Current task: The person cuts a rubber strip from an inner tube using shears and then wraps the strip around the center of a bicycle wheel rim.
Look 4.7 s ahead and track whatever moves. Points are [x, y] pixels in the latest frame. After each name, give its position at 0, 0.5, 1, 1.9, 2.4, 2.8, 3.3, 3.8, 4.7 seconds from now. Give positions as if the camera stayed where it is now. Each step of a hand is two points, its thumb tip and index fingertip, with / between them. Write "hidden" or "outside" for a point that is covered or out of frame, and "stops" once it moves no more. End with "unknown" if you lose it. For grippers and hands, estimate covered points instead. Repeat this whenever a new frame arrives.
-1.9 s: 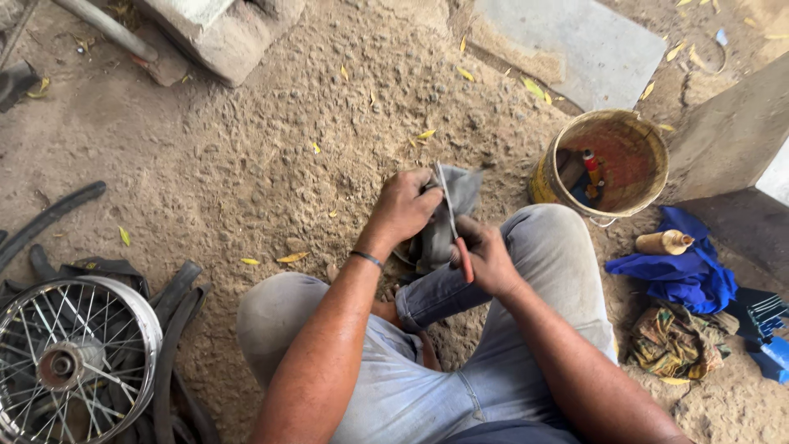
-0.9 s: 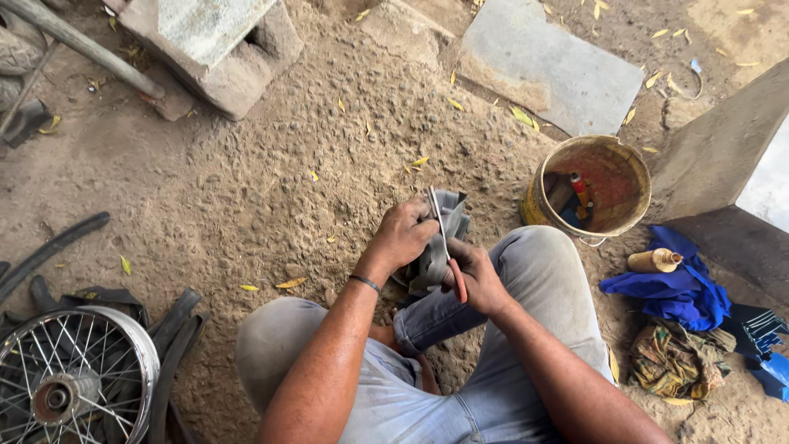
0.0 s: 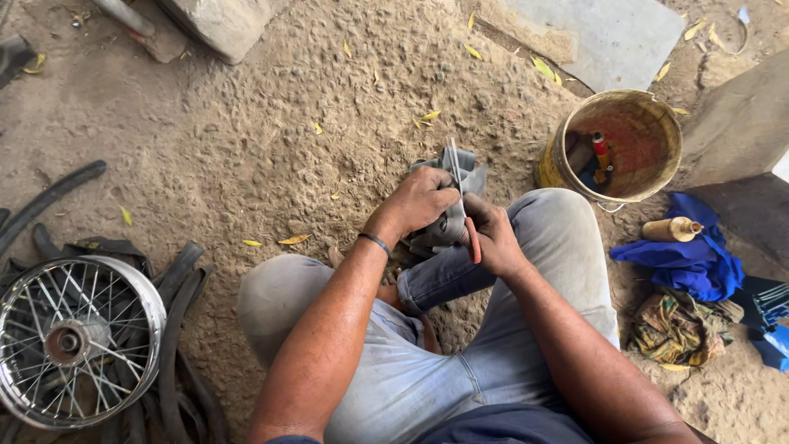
orange-handled scissors: [465, 210] [471, 211] [505, 178] [514, 179] [488, 194] [522, 177] [473, 197] [455, 221] [438, 150]
wide grey inner tube piece: [446, 210] [450, 187] [474, 183] [466, 199] [454, 227] [447, 199] [378, 128] [447, 140] [381, 158]
left hand: [454, 195]/[446, 203] [456, 201]/[458, 195] [479, 211]/[484, 194] [466, 201]/[478, 182] [476, 198]/[476, 182] [439, 165]/[446, 172] [368, 117]/[361, 101] [438, 154]/[411, 103] [212, 228]/[205, 223]
right hand: [446, 226]/[450, 217] [454, 229]/[452, 211] [492, 181]/[477, 179] [507, 185]/[487, 183] [466, 215]/[464, 179] [504, 176]/[493, 163] [455, 211]/[447, 201] [439, 239]/[435, 218] [443, 165]/[442, 164]

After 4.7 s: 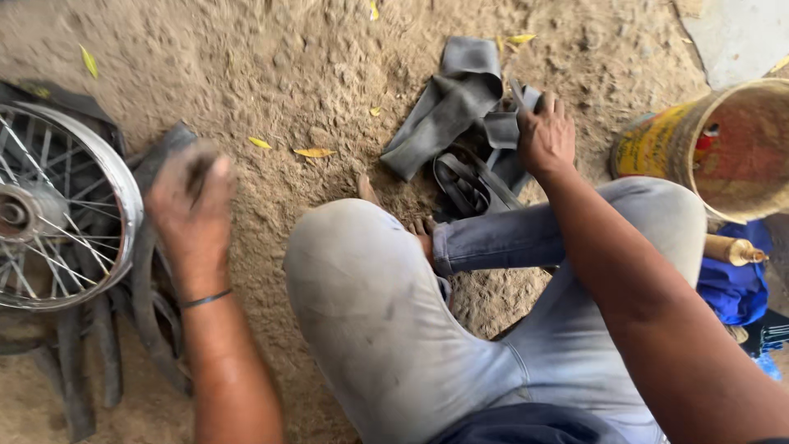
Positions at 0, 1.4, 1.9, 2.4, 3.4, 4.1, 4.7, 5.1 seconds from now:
orange-handled scissors: [523, 109] [501, 178] stops
spoked metal wheel: [25, 210] [20, 249] [213, 131] [411, 150] [442, 187] [471, 182] hidden outside
long narrow rubber strip: [462, 183] [465, 165] [461, 174] [763, 139] [500, 147] [511, 154] outside outside
left hand: [224, 163]/[214, 151] [53, 216]/[47, 217] [57, 132]/[51, 145] [377, 111]/[368, 108] [481, 154]/[489, 125] [483, 182]/[484, 142] outside outside/[469, 369]
right hand: [523, 130]/[522, 129] [488, 183]/[475, 176] [489, 193]/[489, 189] [738, 111]/[729, 111] [539, 139]/[558, 153] [577, 118]/[556, 109] unknown

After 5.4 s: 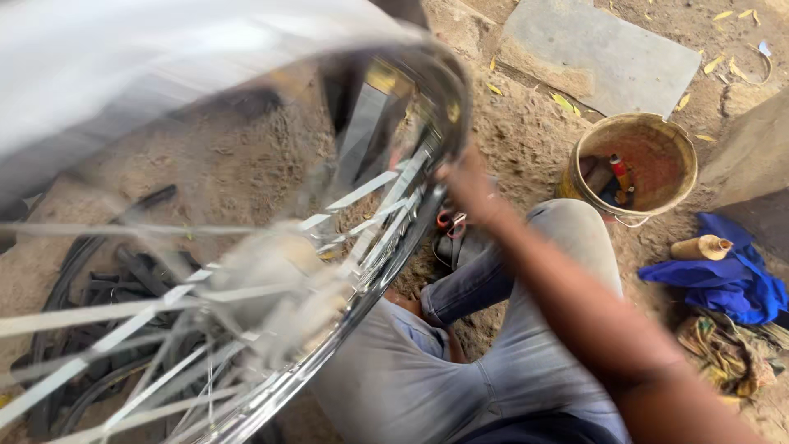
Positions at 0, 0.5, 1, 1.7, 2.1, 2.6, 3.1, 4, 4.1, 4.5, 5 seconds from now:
orange-handled scissors: [459, 222] [459, 222] [459, 222] [459, 222] [459, 222] [459, 222] [459, 222] [459, 222] [459, 222] [460, 210] [463, 196]
spoked metal wheel: [259, 277] [326, 204] [350, 170] [364, 163] [356, 159] [353, 156] [333, 188] [323, 246] stops
long narrow rubber strip: [74, 154] [269, 170] [346, 168] [399, 244] [380, 203] [372, 180] [416, 217] [406, 192] [394, 193] [434, 181] [353, 168]
left hand: [310, 207]/[309, 190] [300, 191]/[302, 187] [328, 159]/[326, 160] [369, 154]/[371, 153] [360, 153]/[363, 156] [359, 147]/[366, 145] [307, 171]/[311, 162] [287, 223]/[288, 216] [354, 198]/[359, 184] [435, 184]/[430, 189] [405, 150]/[403, 163]
right hand: [441, 180]/[462, 135] [410, 251]/[412, 285] [415, 230]/[397, 254] [432, 267]/[413, 250] [383, 181]/[392, 181] [360, 147]/[358, 143] [446, 189]/[450, 190] [457, 203]/[457, 200] [446, 204]/[447, 201] [442, 177]/[442, 173] [449, 194]/[467, 190]

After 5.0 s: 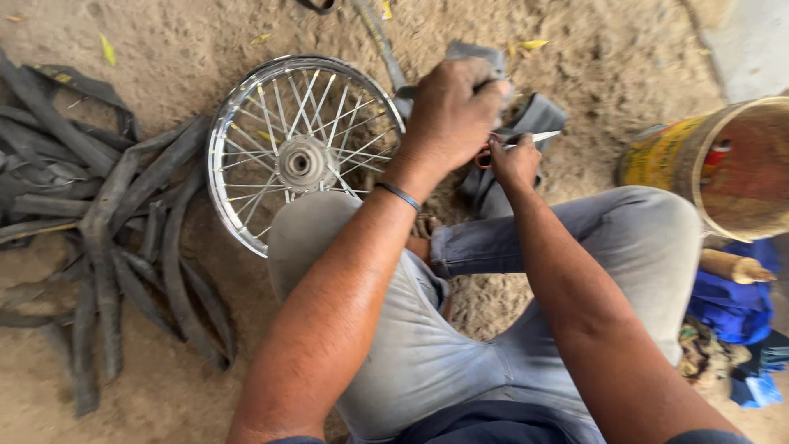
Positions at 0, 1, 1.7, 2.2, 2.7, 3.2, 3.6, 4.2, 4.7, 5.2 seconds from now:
orange-handled scissors: [512, 146] [569, 133] [545, 228] [556, 223] [563, 225] [574, 227] [556, 226] [544, 185] [526, 193] [565, 306]
long narrow rubber strip: [401, 86] [410, 81] [425, 77] [436, 100] [432, 104] [432, 107] [425, 112] [417, 87] [418, 99] [514, 143]
left hand: [500, 82]/[486, 102] [494, 97]/[491, 110] [482, 109]/[483, 124] [507, 155]/[506, 165] [505, 163]/[501, 176] [519, 167]/[522, 163] [510, 170]/[504, 171] [511, 131]/[493, 136] [521, 138]/[505, 138] [505, 103]/[523, 111]
right hand: [492, 136]/[516, 136] [562, 148]/[584, 136] [541, 228]/[499, 221] [508, 224]/[516, 211] [498, 230]/[518, 208] [509, 230]/[517, 205] [498, 223]/[514, 206] [518, 199]/[528, 190] [485, 196]/[491, 174] [523, 184]/[512, 198]

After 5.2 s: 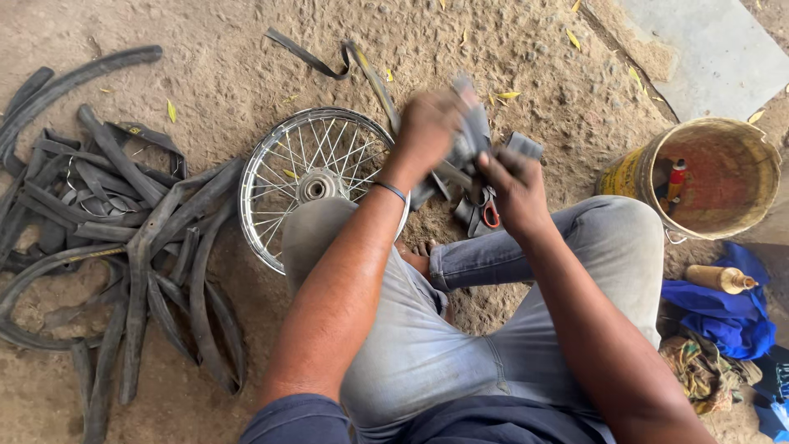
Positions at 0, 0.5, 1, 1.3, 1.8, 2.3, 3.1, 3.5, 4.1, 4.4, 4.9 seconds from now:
long narrow rubber strip: [471, 130] [459, 149] [474, 143] [486, 169] [490, 146] [549, 186] [490, 129] [491, 128] [449, 103] [442, 117] [487, 112]
wooden block: [668, 175] [668, 175] [668, 175] [668, 175] [668, 175] [668, 175] [668, 175] [668, 175] [668, 175] [668, 175] [664, 145]
yellow bucket: [703, 179] [703, 179] [703, 179] [703, 179] [703, 179] [703, 179] [703, 179] [703, 179] [703, 179] [703, 179] [706, 163]
left hand: [461, 100]/[476, 106] [397, 24]/[416, 41] [433, 62]/[441, 70] [432, 56]/[432, 68] [489, 121]/[488, 111] [446, 72]/[441, 75] [491, 122]/[504, 129] [494, 126]/[506, 130] [431, 84]/[436, 82] [311, 55]/[320, 46] [478, 79]/[483, 47]
right hand: [480, 159]/[474, 173] [535, 218]/[541, 236] [506, 198]/[512, 218] [553, 220]/[551, 236] [503, 164]/[518, 178] [672, 275]/[648, 260] [493, 176]/[487, 156] [487, 176]/[487, 147] [490, 183]/[512, 153] [600, 204]/[615, 177] [643, 150]/[672, 151]

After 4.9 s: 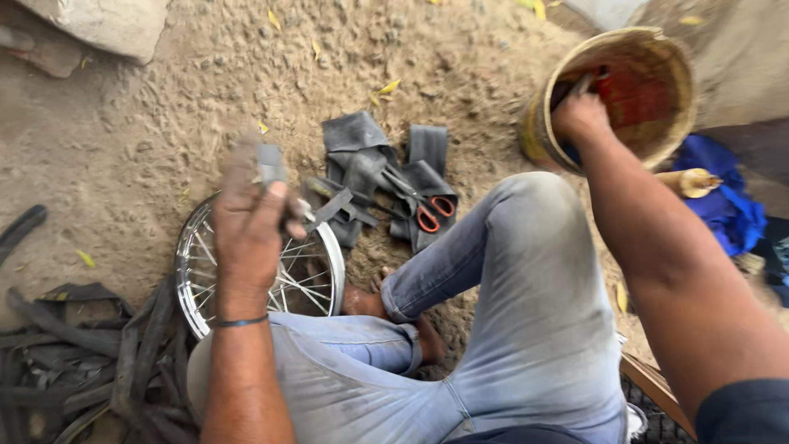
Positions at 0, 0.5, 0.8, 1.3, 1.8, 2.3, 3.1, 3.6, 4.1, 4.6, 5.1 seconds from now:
long narrow rubber strip: [308, 212] [335, 196] [334, 231] [326, 299] [335, 249] [388, 305] [391, 254] [393, 244] [395, 240] [379, 245] [395, 250]
wooden block: [565, 99] [602, 107] [648, 142] [413, 328] [386, 360] [437, 314] [504, 249] [418, 298] [447, 225] [416, 293] [433, 249]
reddish-brown sandpaper: hidden hidden [658, 110] [393, 289] [381, 245] [440, 252] [499, 230] [414, 285] [443, 221] [414, 286] [427, 244]
yellow bucket: [613, 101] [623, 126] [603, 163] stops
left hand: [278, 188]/[268, 151] [323, 189]/[335, 181] [342, 211]/[352, 208] [372, 309]/[378, 274] [377, 263]/[370, 248] [434, 341]/[422, 288] [392, 267]/[410, 236] [395, 267]/[403, 235] [390, 271]/[401, 250] [391, 273]/[401, 253] [387, 282]/[394, 256]
right hand: [545, 114]/[575, 102] [579, 107]/[627, 74] [648, 122]/[678, 96] [427, 281]/[432, 237] [407, 295]/[400, 271] [474, 209]/[460, 195] [495, 230]/[527, 170] [419, 243]/[417, 207] [443, 216]/[450, 188] [429, 245]/[431, 218] [426, 238]/[433, 207]

